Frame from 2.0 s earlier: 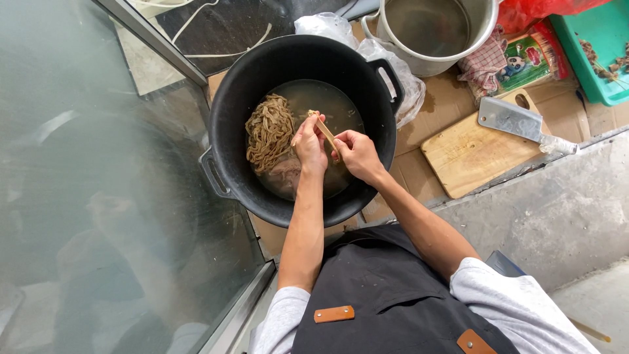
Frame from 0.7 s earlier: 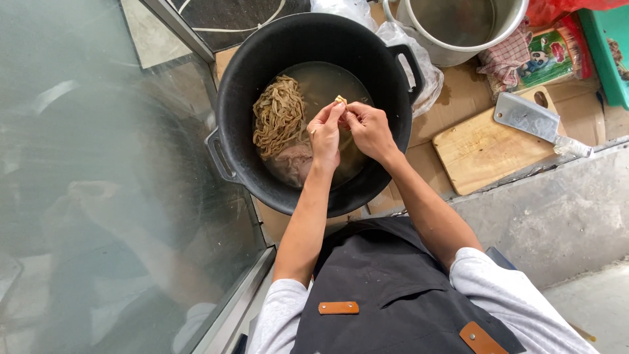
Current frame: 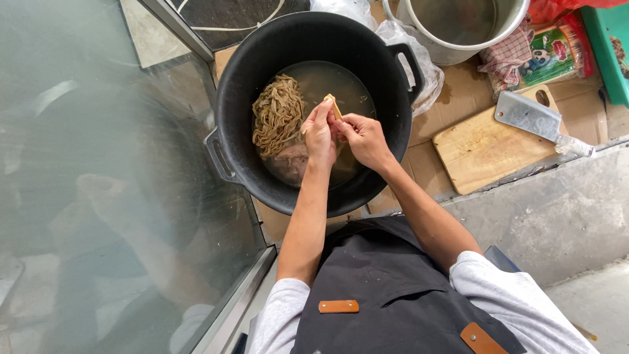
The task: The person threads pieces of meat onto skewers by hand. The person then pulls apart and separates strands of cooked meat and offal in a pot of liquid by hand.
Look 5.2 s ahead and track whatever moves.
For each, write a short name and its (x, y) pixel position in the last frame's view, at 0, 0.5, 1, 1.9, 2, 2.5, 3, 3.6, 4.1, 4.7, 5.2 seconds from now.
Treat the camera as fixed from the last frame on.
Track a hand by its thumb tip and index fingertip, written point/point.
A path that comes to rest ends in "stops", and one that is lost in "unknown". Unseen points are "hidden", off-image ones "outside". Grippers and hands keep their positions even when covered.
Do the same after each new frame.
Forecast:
long pale yellow intestine strand: (335, 108) (332, 113) (333, 117) (339, 115) (339, 116) (337, 117) (349, 129) (357, 124) (352, 105) (343, 113) (338, 111)
left hand: (326, 101)/(331, 100) (321, 99)/(324, 101) (318, 98)/(323, 98) (322, 94)/(328, 95) (321, 94)/(328, 97) (312, 89)/(322, 100) (327, 121)/(328, 118) (344, 108)/(335, 111) (357, 111)/(367, 107) (335, 101)/(339, 96) (321, 95)/(330, 89)
right hand: (339, 122)/(333, 124) (339, 133)/(335, 136) (343, 138)/(339, 143) (353, 133)/(349, 143) (353, 134)/(350, 143) (355, 135)/(351, 143) (358, 135)/(356, 142) (368, 125)/(362, 133) (364, 115)/(359, 121) (357, 129)/(352, 134) (356, 131)/(352, 137)

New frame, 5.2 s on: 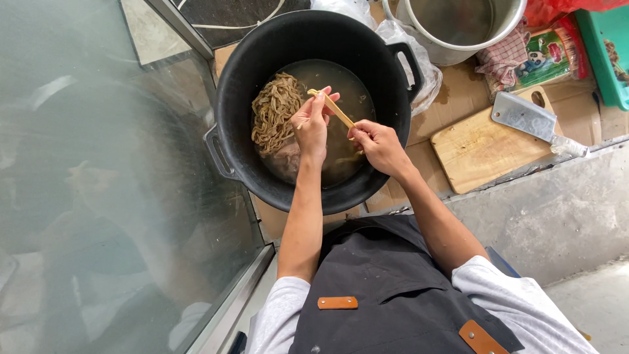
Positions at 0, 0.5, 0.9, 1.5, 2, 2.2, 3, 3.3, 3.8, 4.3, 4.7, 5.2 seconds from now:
long pale yellow intestine strand: (337, 110) (348, 111) (389, 118) (403, 87) (396, 93) (377, 88) (403, 44) (410, 50) (359, 61) (349, 119) (347, 125) (342, 126)
short pale intestine piece: hidden hidden hidden hidden hidden hidden (446, 26) (443, 26) (437, 26) (430, 26) stops
left hand: (320, 95)/(329, 88) (329, 97)/(331, 90) (343, 104)/(343, 99) (378, 130)/(376, 124) (369, 102)/(361, 97) (383, 94)/(377, 82) (366, 97)/(369, 93) (357, 96)/(356, 91) (336, 110)/(345, 102) (356, 123)/(358, 117) (340, 125)/(346, 123) (331, 126)/(339, 122)
right hand: (355, 131)/(350, 137) (365, 123)/(361, 126) (390, 89)/(389, 86) (428, 38)/(420, 38) (410, 69)/(402, 61) (372, 102)/(372, 86) (458, 1)/outside outside (396, 28)/(387, 14) (364, 124)/(362, 113) (354, 134)/(359, 134) (350, 135)/(347, 136)

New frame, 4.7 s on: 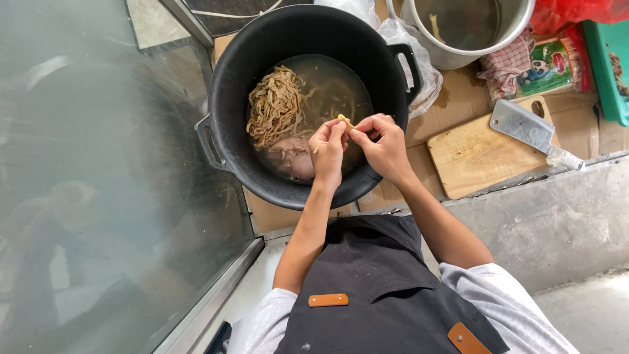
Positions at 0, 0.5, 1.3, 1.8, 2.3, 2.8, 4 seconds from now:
long pale yellow intestine strand: (346, 122) (341, 123) (333, 129) (336, 123) (336, 125) (336, 129) (332, 132)
left hand: (339, 122)/(346, 120) (330, 122)/(338, 119) (325, 118)/(329, 115) (333, 128)/(341, 122) (336, 134)/(339, 124) (332, 131)/(336, 120) (333, 138)/(329, 136)
right hand: (352, 132)/(357, 132) (348, 132)/(346, 133) (342, 140)/(343, 142) (340, 133)/(335, 130) stops

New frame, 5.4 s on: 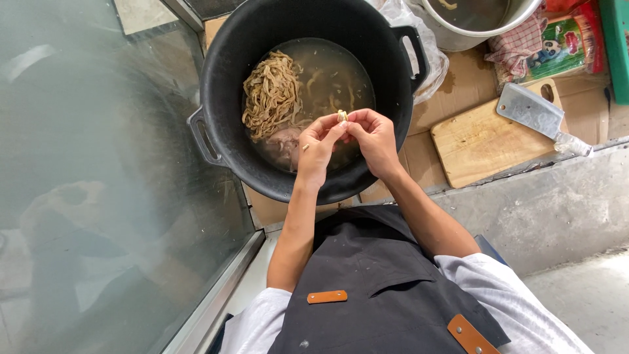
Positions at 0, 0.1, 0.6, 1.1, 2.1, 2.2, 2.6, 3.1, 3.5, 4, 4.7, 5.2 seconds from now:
long pale yellow intestine strand: (342, 116) (342, 116) (344, 117) (337, 116) (334, 117) (333, 119) (333, 122) (332, 123) (343, 123) (333, 121) (334, 126) (331, 127)
left hand: (341, 123)/(343, 117) (342, 123)/(341, 116) (339, 126)/(344, 118) (337, 124)/(337, 117) (330, 124)/(336, 119) (331, 126)/(335, 121) (328, 123)/(333, 118) (325, 114)/(332, 113) (335, 131)/(348, 129) (331, 120)/(338, 117) (325, 115)/(333, 111) (317, 109)/(327, 106)
right hand: (348, 123)/(346, 121) (346, 124)/(345, 120) (344, 125)/(343, 124) (343, 125)/(341, 126) (338, 131)/(335, 132) (337, 132)/(335, 133) (338, 139)/(333, 138) (339, 140)/(333, 138) (344, 130)/(342, 129) (342, 137)/(338, 133) (342, 143)/(338, 140) (342, 149)/(339, 147)

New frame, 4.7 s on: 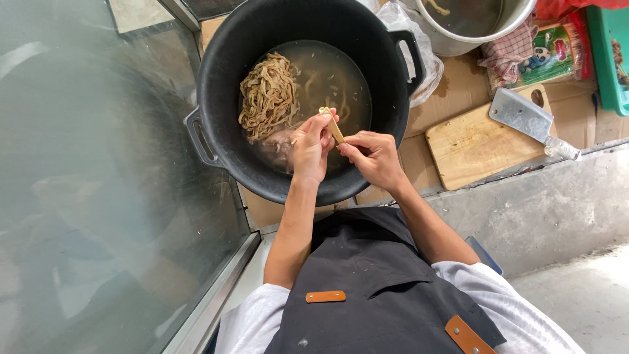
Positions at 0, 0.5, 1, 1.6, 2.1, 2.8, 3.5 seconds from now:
long pale yellow intestine strand: (334, 128) (331, 128) (328, 127) (328, 114) (336, 113) (334, 122) (337, 126)
left hand: (326, 116)/(333, 113) (318, 110)/(327, 108) (313, 106)/(319, 101) (316, 99)/(334, 95) (329, 113)/(344, 98) (321, 112)/(334, 100) (319, 107)/(332, 101)
right hand: (343, 146)/(339, 142) (343, 151)/(339, 149) (343, 155)/(340, 152) (348, 153)/(352, 121) (340, 128)/(343, 115) (347, 138)/(349, 138) (360, 154)/(363, 153)

